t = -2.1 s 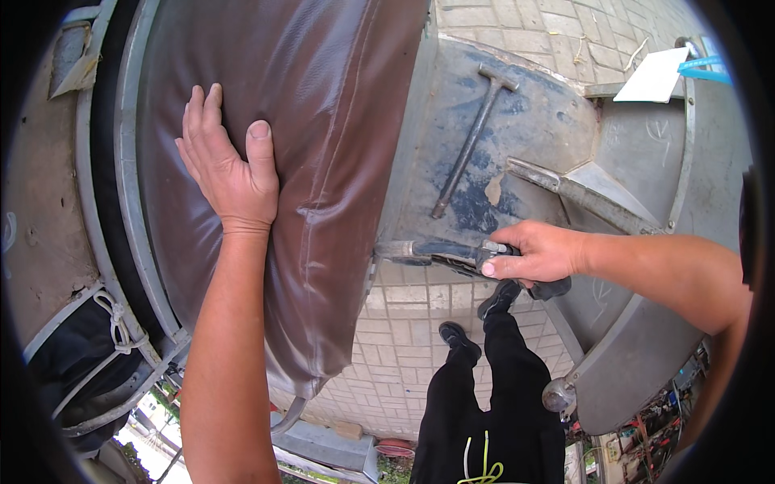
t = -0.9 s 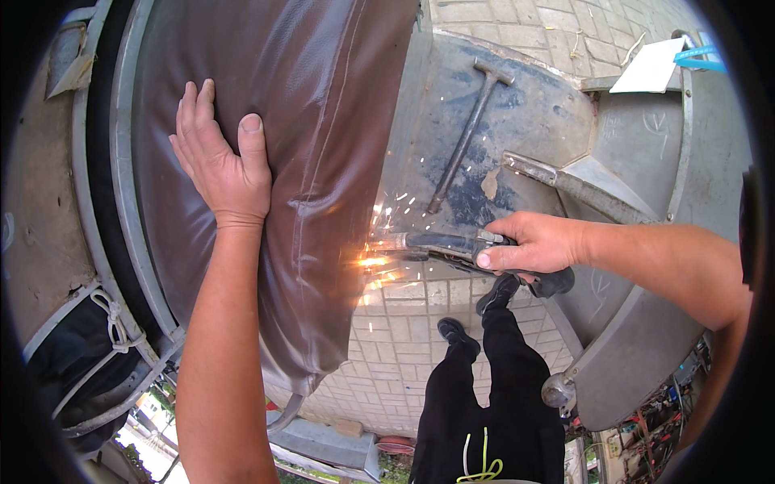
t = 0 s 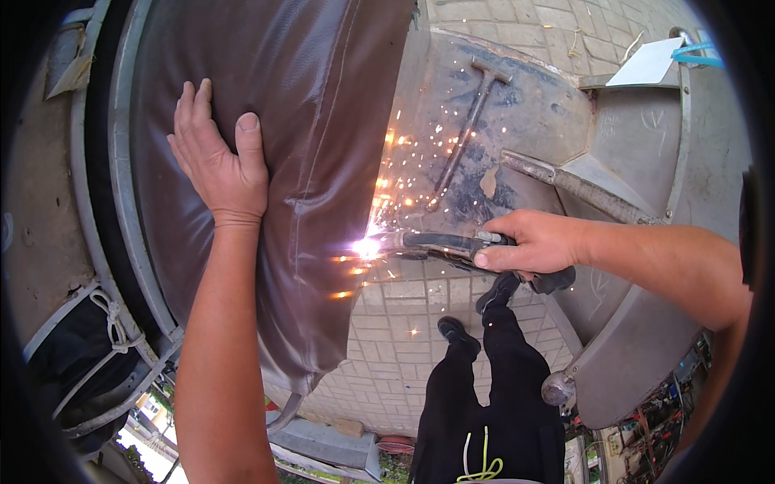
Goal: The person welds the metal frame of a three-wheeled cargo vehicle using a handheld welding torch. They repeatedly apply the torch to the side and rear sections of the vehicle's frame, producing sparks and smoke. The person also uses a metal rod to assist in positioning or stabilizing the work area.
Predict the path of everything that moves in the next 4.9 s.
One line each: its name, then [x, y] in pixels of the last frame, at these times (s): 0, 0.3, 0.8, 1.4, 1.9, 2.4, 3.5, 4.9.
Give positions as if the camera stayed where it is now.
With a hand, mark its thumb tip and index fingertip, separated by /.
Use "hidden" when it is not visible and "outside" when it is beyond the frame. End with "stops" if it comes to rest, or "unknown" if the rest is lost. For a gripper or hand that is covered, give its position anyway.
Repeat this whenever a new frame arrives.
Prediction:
black welding torch: [480, 249] [483, 242] [480, 248] [479, 247] [509, 186] [446, 287] [446, 265] [422, 295]
left hand: [256, 114]/[204, 82] [255, 113]/[205, 81] [255, 113]/[204, 81] [254, 113]/[204, 80] [254, 108]/[206, 76] [214, 97]/[180, 69] [192, 96]/[168, 70] [200, 87]/[170, 60]
right hand: [476, 261]/[490, 258] [479, 251]/[495, 249] [475, 259]/[490, 257] [475, 254]/[492, 259] [486, 191]/[491, 197] [441, 296]/[437, 280] [446, 269]/[431, 268] [419, 301]/[408, 294]

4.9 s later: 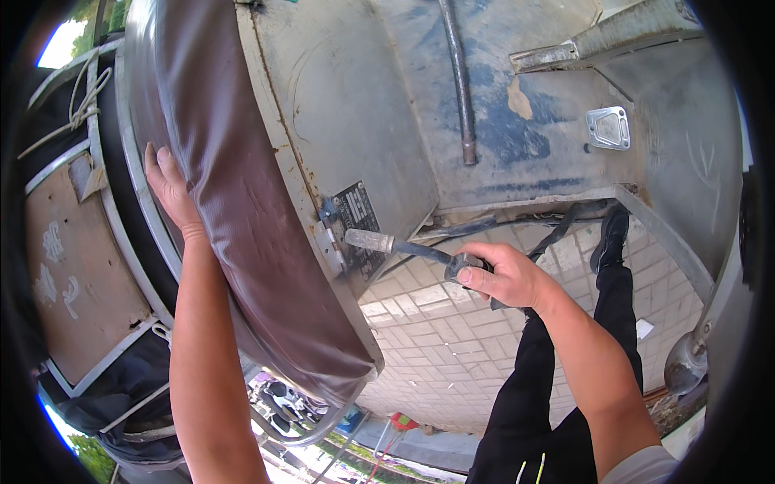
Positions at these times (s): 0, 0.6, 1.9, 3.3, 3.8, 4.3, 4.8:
black welding torch: [466, 267] [484, 259] [439, 219] [440, 233] [440, 245] [444, 257] [438, 248]
left hand: [159, 150]/[148, 143] [183, 143]/[174, 136] [522, 329]/[513, 317] [528, 325]/[519, 311] unknown
right hand: [456, 276]/[454, 271] [473, 278]/[476, 248] [433, 237]/[428, 221] [436, 259]/[432, 228] [438, 269]/[435, 235] [437, 279]/[445, 254] [432, 274]/[435, 245]

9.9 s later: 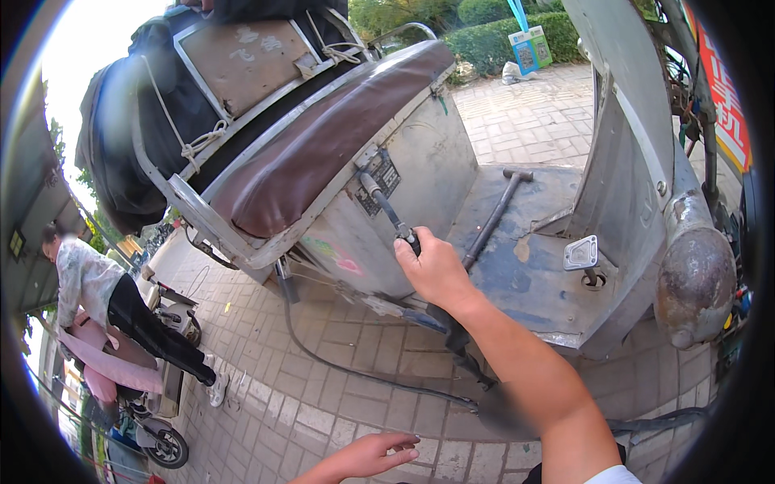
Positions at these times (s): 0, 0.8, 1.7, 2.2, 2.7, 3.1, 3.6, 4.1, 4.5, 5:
black welding torch: [409, 238] [458, 215] [433, 212] [444, 202] [446, 202] [448, 210] [440, 211] stops
left hand: [414, 455]/[416, 439] [413, 454]/[415, 440] [414, 461]/[418, 444] [422, 465]/[428, 444] [426, 465]/[434, 444] [422, 464]/[429, 444] [416, 467]/[420, 447] [412, 468]/[414, 451] stops
right hand: [398, 241]/[412, 249] [445, 214]/[457, 233] [428, 196]/[434, 219] [437, 182]/[439, 206] [435, 182]/[439, 203] [442, 189]/[441, 209] [437, 193]/[436, 214] stops

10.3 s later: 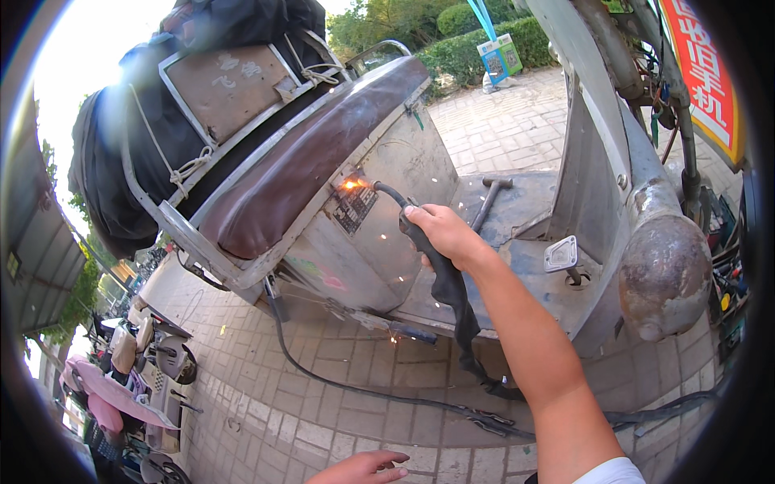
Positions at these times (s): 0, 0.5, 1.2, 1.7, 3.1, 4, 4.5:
black welding torch: [414, 225] [407, 228] [425, 224] [425, 218] [439, 196] [437, 198] [446, 188]
left hand: [401, 472]/[404, 459] [397, 459]/[394, 458] [400, 465]/[399, 454] [392, 461]/[393, 451] [204, 175]/[194, 184] stops
right hand: [406, 208]/[410, 230] [399, 211]/[405, 234] [417, 206]/[418, 226] [421, 199]/[420, 219] [424, 179]/[428, 200] [422, 183]/[427, 202] [430, 205]/[435, 188]

